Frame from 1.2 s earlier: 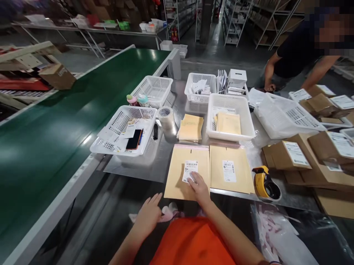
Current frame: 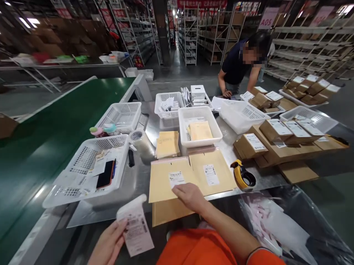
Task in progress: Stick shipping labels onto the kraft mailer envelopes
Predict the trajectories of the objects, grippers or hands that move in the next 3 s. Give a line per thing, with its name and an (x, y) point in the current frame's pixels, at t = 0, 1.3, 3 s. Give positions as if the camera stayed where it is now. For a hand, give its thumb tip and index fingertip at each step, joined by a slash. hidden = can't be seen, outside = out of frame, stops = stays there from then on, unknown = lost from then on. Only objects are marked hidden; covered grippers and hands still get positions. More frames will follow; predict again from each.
kraft mailer envelope with label: (174, 179) (210, 173) (210, 173)
strip of shipping labels on backing paper: (136, 227) (179, 219) (170, 229)
white shipping label: (136, 227) (177, 204) (175, 191)
left hand: (136, 221)/(131, 220) (173, 224)/(173, 237) (155, 231)/(162, 230)
right hand: (179, 199)/(174, 195) (182, 188)/(183, 190) (177, 222)/(168, 202)

